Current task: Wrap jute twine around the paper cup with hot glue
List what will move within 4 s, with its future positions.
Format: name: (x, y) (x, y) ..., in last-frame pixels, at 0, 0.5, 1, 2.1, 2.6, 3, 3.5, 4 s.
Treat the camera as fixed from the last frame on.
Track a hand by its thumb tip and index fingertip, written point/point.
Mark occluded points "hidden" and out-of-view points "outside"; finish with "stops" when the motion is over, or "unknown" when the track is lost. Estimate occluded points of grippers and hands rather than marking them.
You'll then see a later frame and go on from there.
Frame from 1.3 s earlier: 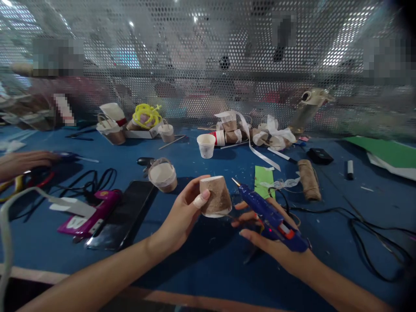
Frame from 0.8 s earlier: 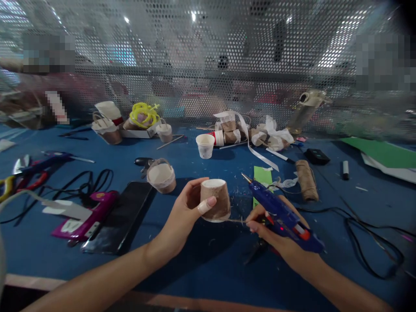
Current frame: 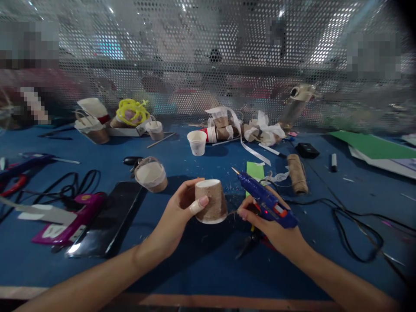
twine-wrapped paper cup: (211, 201) (214, 205) (217, 209) (208, 187) stops
blue hot glue gun: (265, 200) (261, 200) (262, 204) (268, 198) (268, 224) (267, 227) (265, 229) (264, 232)
left hand: (209, 195)/(204, 183) (209, 200)/(207, 185) (211, 209)/(211, 188) (202, 174)/(213, 175) (198, 176)/(209, 176) (197, 177)/(207, 171) stops
right hand: (240, 210)/(246, 209) (238, 211)/(245, 211) (237, 216)/(248, 211) (247, 206)/(249, 204) (247, 224)/(258, 226) (252, 224)/(265, 232) (251, 224)/(268, 231) (251, 228)/(266, 233)

